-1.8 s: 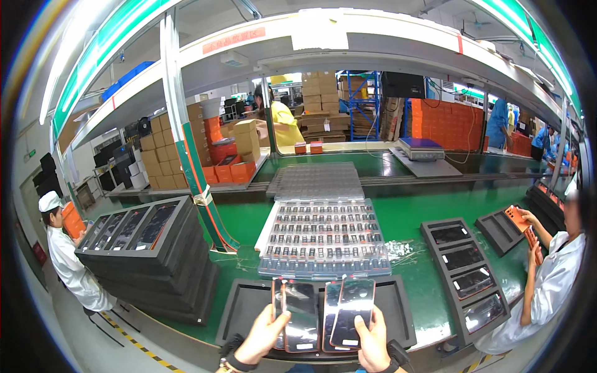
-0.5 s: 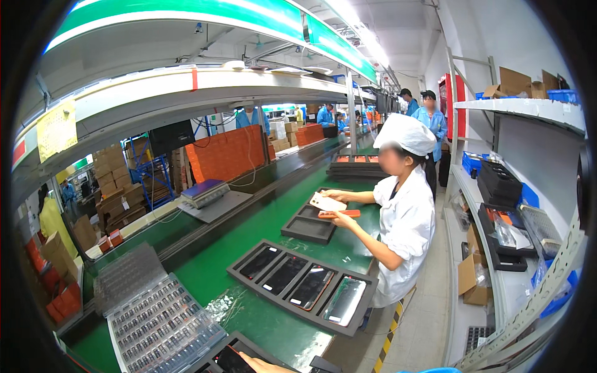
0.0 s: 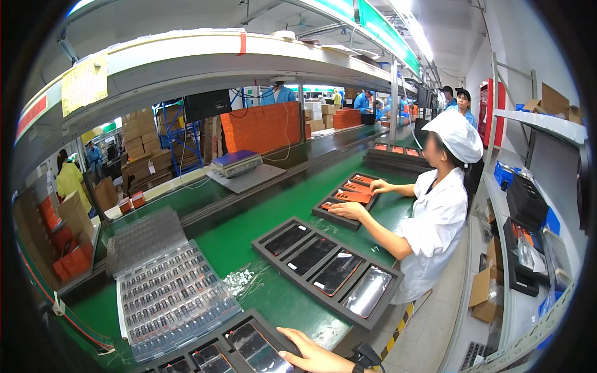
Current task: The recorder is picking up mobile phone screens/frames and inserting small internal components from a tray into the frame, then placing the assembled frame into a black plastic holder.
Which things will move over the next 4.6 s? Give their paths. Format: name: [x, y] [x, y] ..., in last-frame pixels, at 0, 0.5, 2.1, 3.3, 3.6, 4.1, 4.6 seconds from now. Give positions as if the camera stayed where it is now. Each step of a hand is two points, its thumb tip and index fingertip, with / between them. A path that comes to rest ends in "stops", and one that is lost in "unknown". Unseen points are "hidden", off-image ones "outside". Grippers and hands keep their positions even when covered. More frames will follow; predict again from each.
black foam tray: [219, 354] [237, 371] [327, 265] stops
black foam tray: hidden hidden hidden outside outside [251, 332] [251, 332]
right hand: [282, 355]/[282, 329] [337, 361]/[325, 359] [356, 266]/[350, 257] [320, 342]/[300, 333] [312, 347]/[304, 336] [284, 343]/[277, 340] [287, 344]/[281, 344]

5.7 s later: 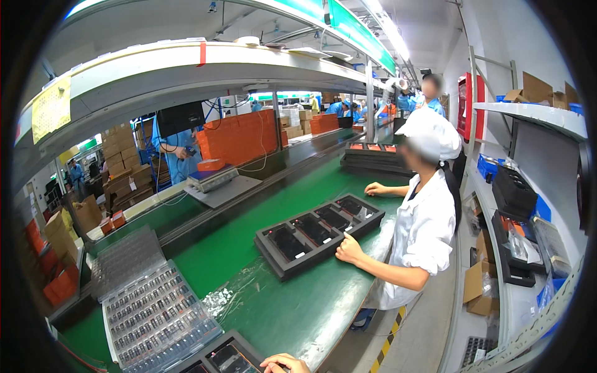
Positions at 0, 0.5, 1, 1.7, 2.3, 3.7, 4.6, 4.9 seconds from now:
set of four orange-edged phones: [224, 363] outside outside [222, 364] [214, 371] outside outside outside
right hand: [271, 366]/[265, 368] [276, 366]/[270, 369] [280, 370]/[274, 368] [268, 370]/[263, 370] outside/[257, 370] outside/[224, 368] outside/[197, 362] [211, 371]/[204, 361]

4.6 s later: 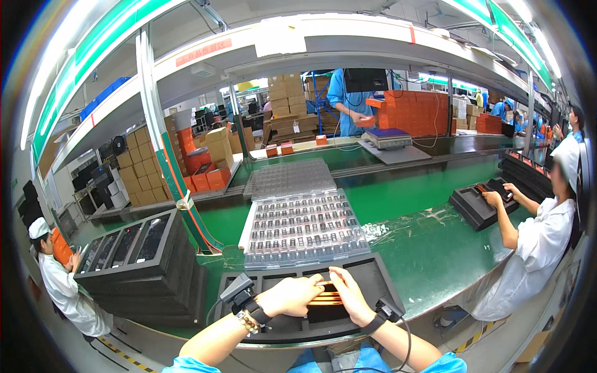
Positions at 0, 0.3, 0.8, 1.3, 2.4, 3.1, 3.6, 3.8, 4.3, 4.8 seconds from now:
set of four orange-edged phones: [323, 295] [313, 293] [328, 298] [331, 292] stops
left hand: [308, 307]/[321, 290] [308, 308]/[312, 268] [309, 309]/[317, 284] [312, 308]/[323, 279] [314, 310]/[325, 277] [312, 307]/[322, 280] [311, 307]/[322, 280] [311, 307]/[321, 280] [312, 307]/[324, 279] [314, 309]/[326, 277]
right hand: [333, 276]/[331, 267] [341, 277]/[338, 269] [352, 259]/[342, 257] [318, 241]/[306, 240] [297, 243]/[293, 243] [291, 242]/[287, 241] [292, 244]/[289, 244] [292, 243]/[290, 243] [282, 247]/[279, 246] [282, 243]/[279, 243]

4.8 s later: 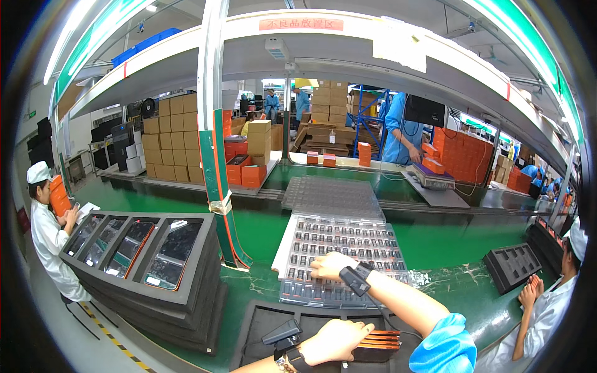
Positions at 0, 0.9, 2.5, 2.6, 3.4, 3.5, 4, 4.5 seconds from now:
set of four orange-edged phones: [375, 342] [372, 342] [364, 344] stops
small SIM card trays: hidden [402, 340] [404, 341] [404, 341] [387, 335] [389, 336] [395, 338] [401, 340]
right hand: [321, 275]/[317, 274] [402, 345]/[408, 333] [426, 331]/[423, 324] [423, 332]/[421, 323] [390, 336]/[390, 327] [392, 340]/[391, 332] [388, 357]/[389, 334] [406, 337]/[412, 332]

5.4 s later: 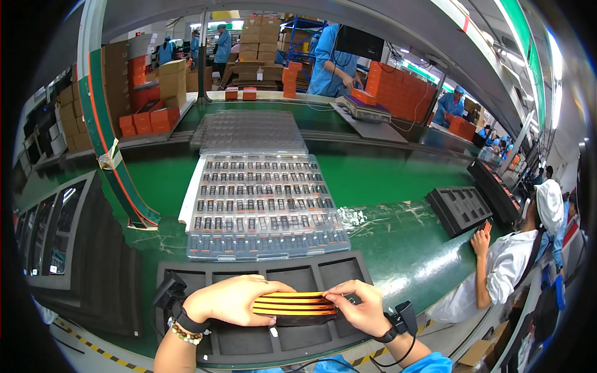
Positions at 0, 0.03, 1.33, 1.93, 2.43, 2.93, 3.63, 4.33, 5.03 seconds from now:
small SIM card trays: [326, 295] [326, 295] [344, 295] [331, 293] [321, 300] [330, 304] [337, 307] [343, 309] [329, 301]
right hand: [331, 295]/[333, 291] [331, 296]/[333, 292] [349, 299]/[354, 292] [332, 298]/[339, 290] [325, 303]/[331, 298] [335, 304]/[340, 304] [327, 325]/[324, 307] [347, 314]/[350, 306] [334, 305]/[336, 300]

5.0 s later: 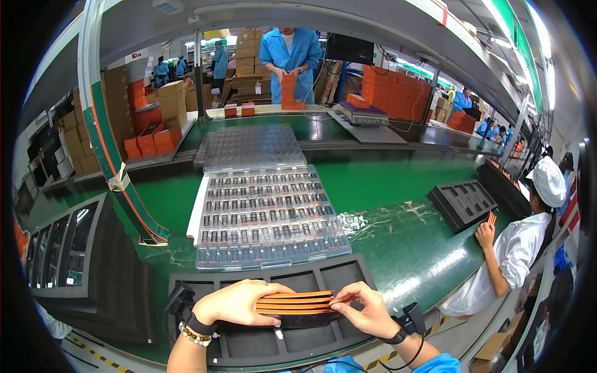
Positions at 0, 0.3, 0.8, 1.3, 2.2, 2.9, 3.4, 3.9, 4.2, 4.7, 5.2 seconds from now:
set of four orange-edged phones: [295, 305] [294, 305] [296, 305] [305, 303] [271, 292] [288, 305] [277, 312] [269, 315] stops
left hand: [278, 324]/[291, 294] [278, 325]/[291, 294] [275, 327]/[286, 296] [273, 323]/[285, 292] [264, 275]/[263, 271] [237, 302]/[237, 297] [225, 300]/[222, 289] [196, 314]/[180, 288] unknown
right hand: [335, 306]/[337, 301] [332, 308]/[333, 304] [323, 320]/[323, 306] [316, 328]/[320, 310] [268, 309]/[275, 279] [324, 293]/[330, 278] [313, 311]/[321, 289] [346, 306]/[351, 278] [351, 309]/[352, 284] [355, 309]/[356, 284] [371, 310]/[374, 288]

